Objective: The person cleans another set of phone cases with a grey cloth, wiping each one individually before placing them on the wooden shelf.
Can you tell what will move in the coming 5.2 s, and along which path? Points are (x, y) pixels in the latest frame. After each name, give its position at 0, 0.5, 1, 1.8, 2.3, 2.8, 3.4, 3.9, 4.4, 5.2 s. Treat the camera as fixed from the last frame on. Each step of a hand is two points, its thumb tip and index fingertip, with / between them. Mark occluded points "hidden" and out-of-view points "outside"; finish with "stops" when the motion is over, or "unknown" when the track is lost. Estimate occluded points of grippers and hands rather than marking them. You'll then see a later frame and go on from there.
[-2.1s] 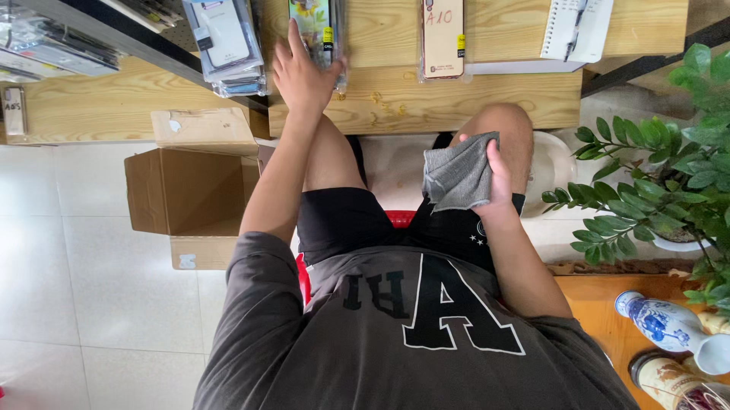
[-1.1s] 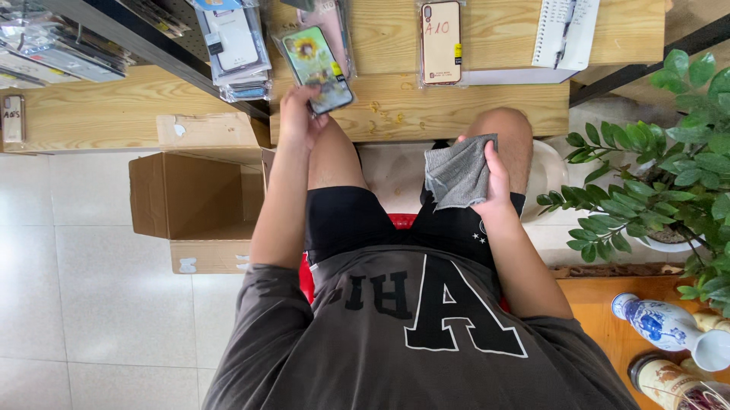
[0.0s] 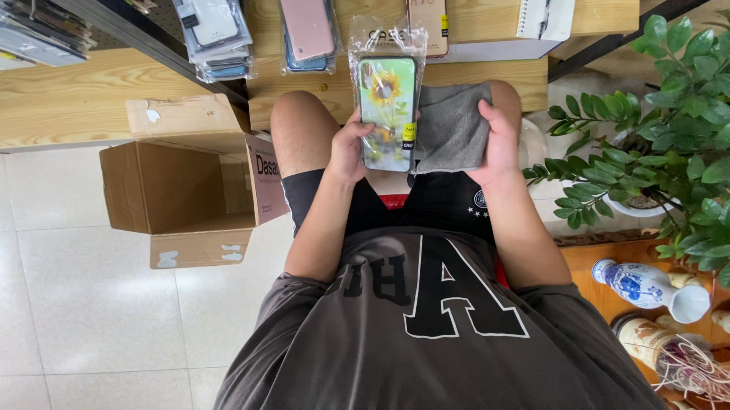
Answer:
grey cloth: (452, 128) (458, 147) (451, 159) (439, 137) (437, 139) (407, 87) (388, 132) (382, 171) (390, 119) (401, 116)
sunflower phone case in plastic sleeve: (387, 112) (415, 130) (406, 131) (384, 116) (384, 105) (393, 180) (386, 97) (358, 105) (383, 156) (377, 134)
left hand: (380, 131)/(391, 93) (399, 151)/(415, 119) (386, 152)/(404, 134) (372, 139)/(389, 112) (374, 129)/(385, 103) (400, 146)/(414, 115) (355, 124)/(373, 87) (328, 117)/(334, 75) (372, 144)/(383, 102) (352, 145)/(360, 99)
right hand: (479, 105)/(460, 105) (447, 113)/(445, 130) (444, 137)/(448, 154) (457, 151)/(458, 140) (454, 116)/(437, 114) (394, 146)/(386, 112) (380, 200)/(367, 157) (384, 205)/(378, 189) (391, 170)/(373, 140) (403, 143)/(404, 111)

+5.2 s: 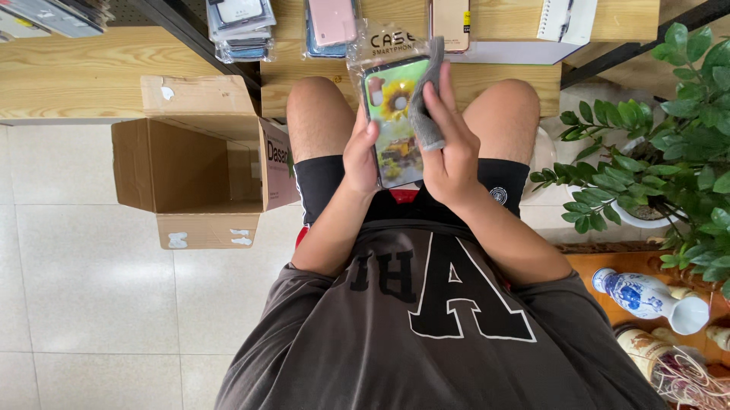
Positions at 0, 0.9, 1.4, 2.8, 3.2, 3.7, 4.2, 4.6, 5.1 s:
grey cloth: (427, 100) (445, 87) (405, 109) (408, 172) (414, 159) (465, 110) (431, 95) (431, 108) (467, 118)
sunflower phone case in plastic sleeve: (398, 120) (411, 120) (397, 138) (353, 110) (366, 109) (422, 132) (409, 160) (413, 155) (418, 147)
left hand: (374, 128)/(383, 84) (407, 136)/(409, 74) (356, 108)/(403, 76) (360, 129)/(352, 78) (372, 127)/(320, 85) (415, 142)/(413, 90) (425, 167)/(435, 145) (424, 152)/(431, 157) (412, 133)/(372, 69)
right hand: (425, 129)/(430, 95) (446, 125)/(445, 91) (403, 148)/(387, 125) (425, 159)/(413, 149) (426, 142)/(416, 129) (474, 147)/(468, 113) (430, 135)/(415, 101) (405, 180)/(381, 133) (474, 109)/(453, 96)

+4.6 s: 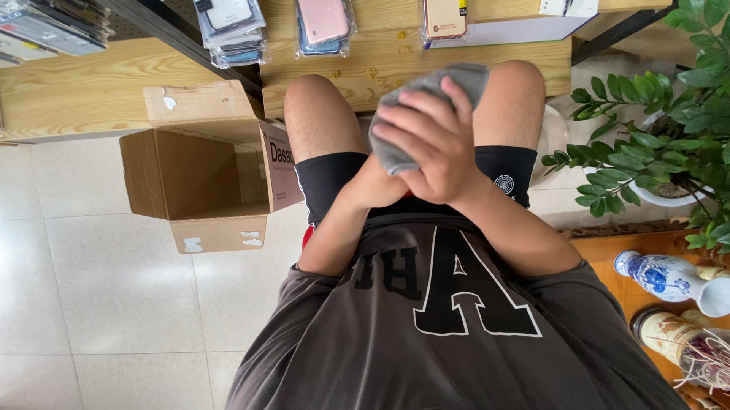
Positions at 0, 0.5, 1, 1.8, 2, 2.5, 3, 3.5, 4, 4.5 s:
grey cloth: (420, 102) (462, 109) (456, 104) (413, 124) (426, 67) (470, 97) (424, 100) (465, 78) (414, 111) (454, 73)
sunflower phone case in plastic sleeve: (409, 150) (414, 142) (409, 121) (413, 79) (423, 158) (386, 103) (396, 114) (392, 105) (405, 82) (418, 141)
left hand: (420, 148)/(427, 152) (406, 128)/(360, 66) (386, 108)/(426, 97) (350, 111)/(416, 88) (395, 121)/(433, 102) (357, 104)/(372, 77) (376, 118)/(389, 70) (359, 100)/(401, 61) (352, 120)/(390, 69) (417, 142)/(404, 84)
right hand: (397, 179)/(372, 132) (468, 99)/(447, 87) (498, 100)/(474, 81) (397, 170)/(373, 139) (420, 117)/(398, 67) (491, 118)/(487, 90) (434, 140)/(425, 102) (494, 93)/(497, 57) (408, 159)/(389, 130) (473, 74)/(459, 46)

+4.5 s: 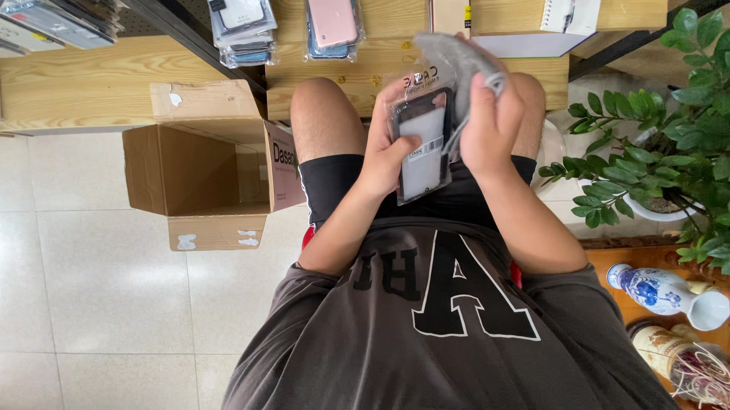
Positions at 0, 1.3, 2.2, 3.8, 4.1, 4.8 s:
grey cloth: (461, 77) (425, 100) (448, 156) (474, 78) (419, 95) (479, 149)
sunflower phone case in plastic sleeve: (422, 143) (412, 188) (374, 109) (406, 123) (397, 170) (389, 101)
left hand: (421, 144)/(410, 87) (429, 152)/(437, 134) (342, 95)/(329, 68) (374, 115)/(420, 87) (374, 120)/(407, 100) (361, 96)/(414, 70)
right hand: (479, 79)/(466, 51) (411, 143)/(386, 110) (468, 137)/(452, 132) (483, 117)/(476, 75) (391, 150)/(371, 119) (520, 146)/(509, 129)

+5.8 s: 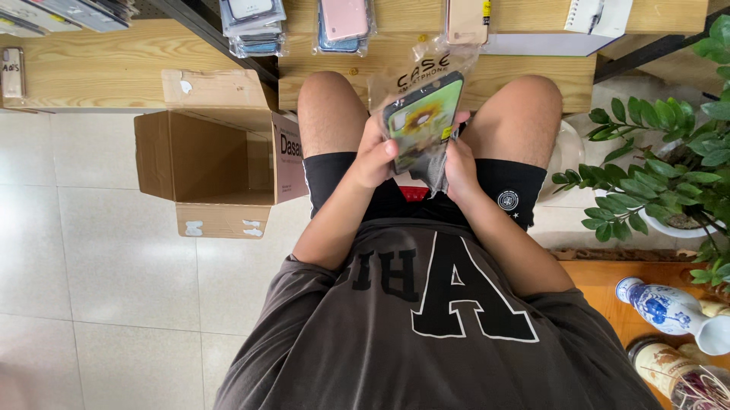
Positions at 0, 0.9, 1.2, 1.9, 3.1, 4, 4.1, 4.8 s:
grey cloth: (433, 169) (420, 156) (415, 154) (404, 154) (415, 149) (414, 156) stops
sunflower phone case in plastic sleeve: (423, 118) (422, 79) (444, 44) outside stops
pink phone case in plastic sleeve: (344, 17) (344, 17) (344, 17) (344, 17) (344, 17) outside stops
left hand: (400, 150)/(431, 109) (401, 61)/(417, 69) (441, 21)/(438, 27) outside (356, 19)/(342, 44) (351, 17)/(356, 38) (352, 16)/(355, 36) (359, 36)/(347, 33)
right hand: (443, 138)/(431, 139) (437, 138)/(440, 154) (428, 141)/(423, 150) (412, 145)/(424, 161) (413, 144)/(416, 139) (410, 149)/(412, 145) (409, 150)/(411, 145) (406, 157)/(405, 148)

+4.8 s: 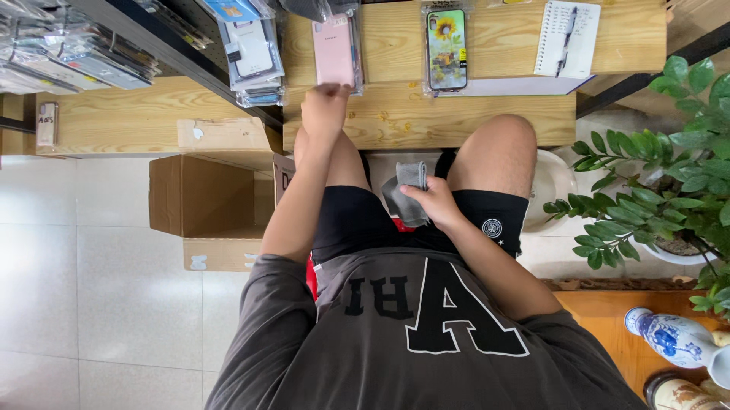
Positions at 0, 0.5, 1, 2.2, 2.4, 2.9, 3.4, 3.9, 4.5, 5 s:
grey cloth: (405, 194) (409, 189) (421, 182) (429, 131) (403, 139) (392, 167) (423, 181) (408, 150) (400, 158) (430, 171)
pink phone case in plastic sleeve: (333, 49) (335, 38) (383, 106) (411, 146) (406, 141) (392, 127) (380, 140) (403, 170) (383, 153) (378, 137)
left hand: (352, 86)/(342, 84) (360, 61)/(314, 26) (399, 141)/(357, 100) (413, 190)/(407, 130) (413, 207)/(414, 189) (335, 183)/(382, 126) (381, 173)/(362, 110) (403, 207)/(407, 147) (381, 179)/(382, 131) (371, 156)/(358, 109)
right hand: (400, 191)/(399, 182) (401, 190)/(402, 184) (411, 175)/(415, 174) (409, 177)/(424, 154) (395, 201)/(392, 146) (385, 200)/(389, 158) (445, 191)/(443, 153) (421, 158)/(405, 113) (405, 170)/(412, 131) (455, 172)/(454, 141)

